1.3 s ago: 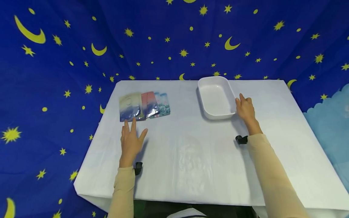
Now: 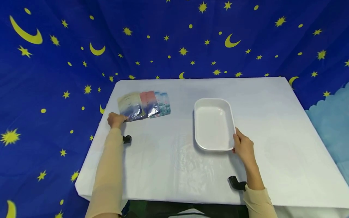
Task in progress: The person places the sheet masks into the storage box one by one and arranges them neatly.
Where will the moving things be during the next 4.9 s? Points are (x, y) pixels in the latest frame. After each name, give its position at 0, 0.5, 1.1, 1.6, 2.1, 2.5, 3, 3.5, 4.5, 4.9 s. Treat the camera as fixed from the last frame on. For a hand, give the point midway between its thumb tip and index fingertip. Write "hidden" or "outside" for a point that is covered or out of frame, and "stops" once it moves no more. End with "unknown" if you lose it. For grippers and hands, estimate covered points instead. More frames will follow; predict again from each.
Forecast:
cream and blue mask packet: (129, 107) (129, 105) (176, 99) (204, 111) (215, 118) (215, 121) (211, 125) stops
left hand: (120, 117) (119, 115) (161, 111) (192, 118) (204, 123) (207, 128) (173, 114) (124, 113) (121, 117) (122, 115)

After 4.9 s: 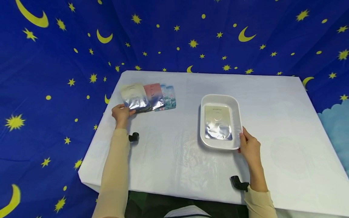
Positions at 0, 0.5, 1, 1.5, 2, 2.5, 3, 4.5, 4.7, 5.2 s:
cream and blue mask packet: (135, 97) (149, 90) (181, 90) (214, 110) (221, 118) (221, 123) stops
left hand: (127, 108) (139, 101) (168, 101) (202, 116) (214, 122) (210, 117) (160, 104) (134, 110) stops

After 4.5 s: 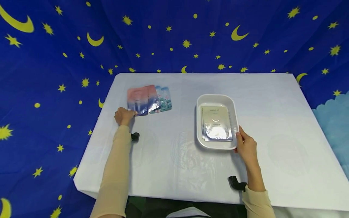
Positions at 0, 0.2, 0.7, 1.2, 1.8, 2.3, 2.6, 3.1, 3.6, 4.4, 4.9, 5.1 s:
pink and blue mask packet: (137, 102) (136, 103) (138, 103) (147, 96) (187, 99) (210, 112) (215, 117) (218, 121) stops
left hand: (128, 112) (126, 113) (127, 111) (136, 106) (174, 109) (198, 118) (205, 123) (206, 121) (159, 102) (143, 108) stops

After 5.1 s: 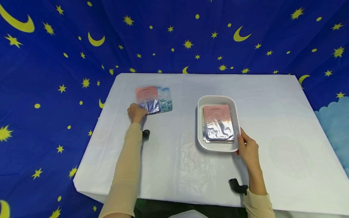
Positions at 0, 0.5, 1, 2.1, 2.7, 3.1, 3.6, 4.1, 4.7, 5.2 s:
pink and blue mask packet: (148, 101) (148, 101) (147, 99) (203, 106) (220, 117) (220, 123) stops
left hand: (142, 111) (141, 112) (139, 107) (192, 114) (212, 122) (209, 119) (174, 106) (142, 105) (144, 107) (144, 109)

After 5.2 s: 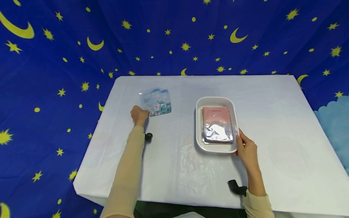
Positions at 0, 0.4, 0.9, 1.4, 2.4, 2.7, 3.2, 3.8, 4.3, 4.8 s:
light blue floral mask packet: (151, 102) (150, 103) (153, 102) (170, 98) (213, 119) (215, 122) (216, 125) stops
left hand: (143, 111) (142, 111) (145, 109) (158, 106) (202, 124) (202, 123) (163, 105) (154, 111) (151, 110) (151, 110)

